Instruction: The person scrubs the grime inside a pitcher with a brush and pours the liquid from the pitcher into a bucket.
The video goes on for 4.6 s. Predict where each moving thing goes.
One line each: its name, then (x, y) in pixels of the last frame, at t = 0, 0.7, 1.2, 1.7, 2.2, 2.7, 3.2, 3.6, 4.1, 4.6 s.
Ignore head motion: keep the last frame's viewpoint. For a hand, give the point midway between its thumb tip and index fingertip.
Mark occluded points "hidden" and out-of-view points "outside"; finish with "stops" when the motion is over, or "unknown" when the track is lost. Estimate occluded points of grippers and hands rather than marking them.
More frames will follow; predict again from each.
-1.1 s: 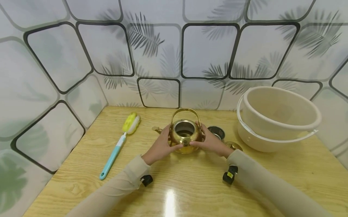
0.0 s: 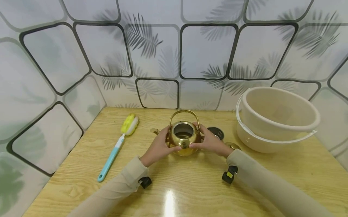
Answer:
gold metal teapot: (184, 138) (183, 127) (185, 128) (190, 116) (206, 99) (227, 88) (255, 80) (270, 78) (275, 82) (282, 85)
left hand: (178, 136) (177, 126) (178, 126) (184, 115) (197, 99) (216, 88) (240, 81) (253, 80) (259, 84) (265, 88)
right hand: (191, 133) (190, 125) (191, 124) (199, 113) (214, 97) (237, 86) (266, 80) (282, 81) (288, 86) (294, 91)

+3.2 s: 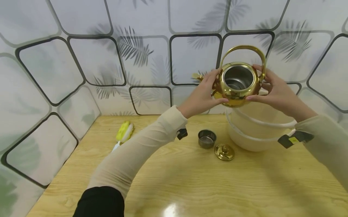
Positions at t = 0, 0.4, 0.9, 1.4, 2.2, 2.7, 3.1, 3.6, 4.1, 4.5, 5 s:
gold metal teapot: (238, 83) (250, 81) (256, 84) (262, 87) (267, 89) (268, 87) (270, 86) (275, 86) stops
left hand: (224, 84) (236, 83) (242, 86) (248, 90) (252, 94) (252, 92) (254, 92) (259, 92) stops
right hand: (248, 83) (262, 83) (268, 87) (273, 92) (277, 96) (280, 97) (283, 96) (287, 96) (286, 98) stops

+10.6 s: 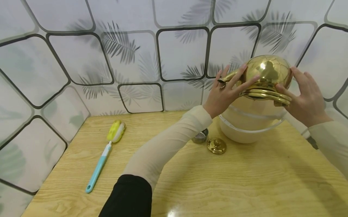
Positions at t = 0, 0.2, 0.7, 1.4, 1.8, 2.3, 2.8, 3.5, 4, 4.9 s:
left hand: (247, 82) (247, 82) (246, 81) (240, 83) (239, 84) (238, 86) (237, 86) (236, 87) (236, 86) (239, 89)
right hand: (276, 91) (276, 91) (277, 89) (277, 93) (280, 93) (282, 89) (284, 84) (283, 84) (283, 84) (286, 88)

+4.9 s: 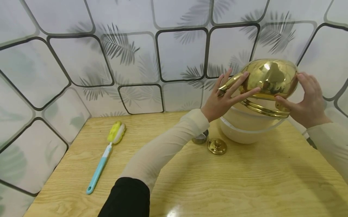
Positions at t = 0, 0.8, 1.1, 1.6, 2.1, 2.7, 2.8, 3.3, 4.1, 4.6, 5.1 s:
gold metal teapot: (269, 80) (272, 77) (271, 77) (273, 81) (269, 73) (269, 75) (269, 75) (269, 74) (258, 72) (253, 79) (248, 79)
left hand: (238, 89) (241, 85) (240, 85) (242, 87) (240, 82) (241, 84) (241, 84) (241, 84) (246, 81) (241, 83) (237, 81)
right hand: (286, 87) (288, 86) (290, 86) (292, 90) (286, 81) (286, 83) (285, 83) (286, 82) (271, 79) (262, 81) (258, 79)

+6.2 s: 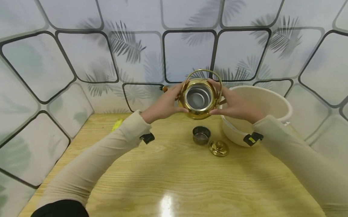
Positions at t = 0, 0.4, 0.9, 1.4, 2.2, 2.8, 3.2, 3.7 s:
gold metal teapot: (198, 98) (181, 112) (169, 126) (163, 131) (163, 134) (163, 133) (162, 130) (162, 127)
left hand: (189, 95) (171, 107) (161, 121) (155, 127) (155, 128) (154, 127) (154, 124) (155, 120)
right hand: (208, 97) (188, 108) (176, 120) (170, 125) (169, 126) (169, 124) (170, 121) (169, 118)

